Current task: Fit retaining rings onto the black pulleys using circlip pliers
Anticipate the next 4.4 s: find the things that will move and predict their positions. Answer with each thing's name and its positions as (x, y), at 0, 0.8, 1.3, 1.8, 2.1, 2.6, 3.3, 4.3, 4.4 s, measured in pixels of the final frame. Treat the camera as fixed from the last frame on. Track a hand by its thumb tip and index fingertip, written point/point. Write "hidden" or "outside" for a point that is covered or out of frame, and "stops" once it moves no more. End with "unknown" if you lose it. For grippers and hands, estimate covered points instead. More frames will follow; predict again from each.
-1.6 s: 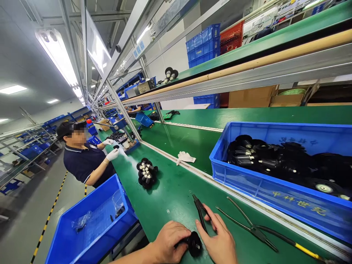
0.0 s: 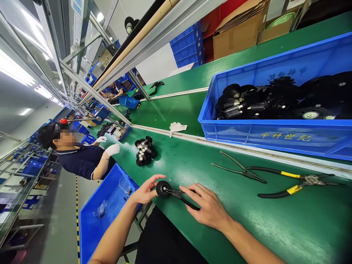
left hand: (163, 192)/(166, 178) (159, 194)/(166, 181) (159, 193)/(167, 183) (159, 190)/(164, 180) (159, 187)/(162, 177) (160, 189)/(159, 170) stops
right hand: (191, 199)/(180, 187) (194, 199)/(178, 189) (199, 201)/(176, 190) (195, 199)/(178, 189) (194, 200)/(178, 186) stops

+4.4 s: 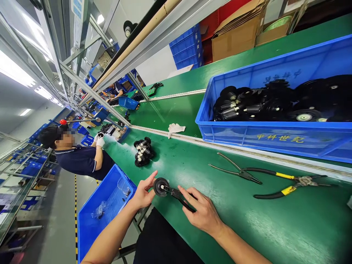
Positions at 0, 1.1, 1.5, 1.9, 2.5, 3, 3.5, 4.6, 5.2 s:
black-handled circlip pliers: (179, 196) (203, 171) (206, 170) (205, 171) (205, 168) (205, 170) (205, 168) (185, 186) (180, 189)
black pulley with white hub: (161, 187) (213, 122) hidden hidden hidden hidden hidden hidden hidden
left hand: (159, 189)/(157, 170) (218, 119)/(205, 113) (164, 174)/(161, 167) (165, 184)/(161, 176) (168, 183)/(168, 171) (165, 181)/(166, 170) (170, 180)/(174, 174) (166, 178)/(162, 173) (164, 179)/(158, 173)
right hand: (188, 201)/(178, 186) (200, 182)/(194, 169) (204, 179)/(198, 165) (204, 179)/(200, 168) (205, 178)/(200, 167) (203, 180)/(199, 167) (204, 178)/(200, 168) (188, 193)/(185, 179) (188, 194)/(181, 182)

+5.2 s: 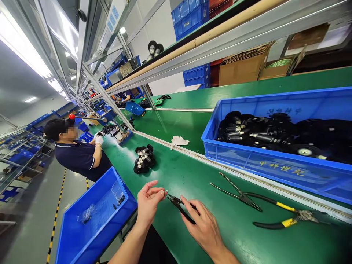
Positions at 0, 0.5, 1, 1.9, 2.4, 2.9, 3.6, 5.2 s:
black-handled circlip pliers: (179, 204) (178, 205) (178, 206) hidden hidden (193, 192) outside outside
black pulley with white hub: hidden hidden hidden (147, 159) (148, 158) (154, 171) (160, 231) outside
small metal retaining ring: (166, 193) (165, 195) (165, 197) hidden hidden (185, 179) (186, 263) outside
left hand: (164, 190)/(158, 182) (165, 191)/(158, 183) (166, 193)/(159, 183) (152, 161)/(156, 159) (151, 161)/(157, 159) (153, 178)/(150, 167) (159, 236)/(160, 211) outside

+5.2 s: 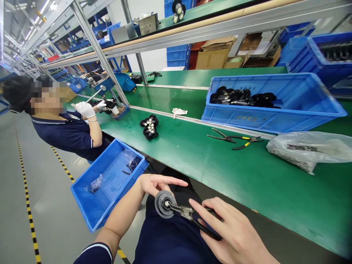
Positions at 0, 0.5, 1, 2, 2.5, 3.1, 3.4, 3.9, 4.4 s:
black-handled circlip pliers: (191, 215) (189, 216) (191, 215) (197, 210) (197, 212) (200, 213) (200, 212) (202, 209) (203, 211)
black pulley with white hub: (166, 204) (166, 204) (166, 203) (172, 198) (172, 198) (174, 196) (176, 197) (177, 197) (180, 197)
small metal retaining ring: (167, 203) (167, 203) (169, 203) (174, 199) (174, 201) (175, 196) (176, 198) (177, 196) (180, 197)
right hand: (209, 219)/(190, 202) (206, 220)/(190, 202) (208, 217)/(191, 201) (217, 215)/(195, 197) (217, 214)/(195, 198) (220, 219)/(201, 199) (218, 217)/(200, 197) (213, 217)/(201, 195) (219, 216)/(203, 199)

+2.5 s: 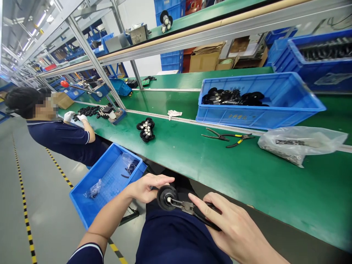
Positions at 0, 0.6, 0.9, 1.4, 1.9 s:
black pulley with white hub: (167, 197) (169, 194) (171, 195) (172, 195) (174, 195)
left hand: (163, 192)/(174, 179) (166, 190)/(174, 171) (167, 190)/(176, 172) (169, 190)/(176, 169) (171, 192)/(180, 172)
right hand: (211, 210)/(189, 195) (213, 214)/(194, 196) (211, 213)/(193, 194) (208, 213)/(194, 192) (212, 212)/(196, 196)

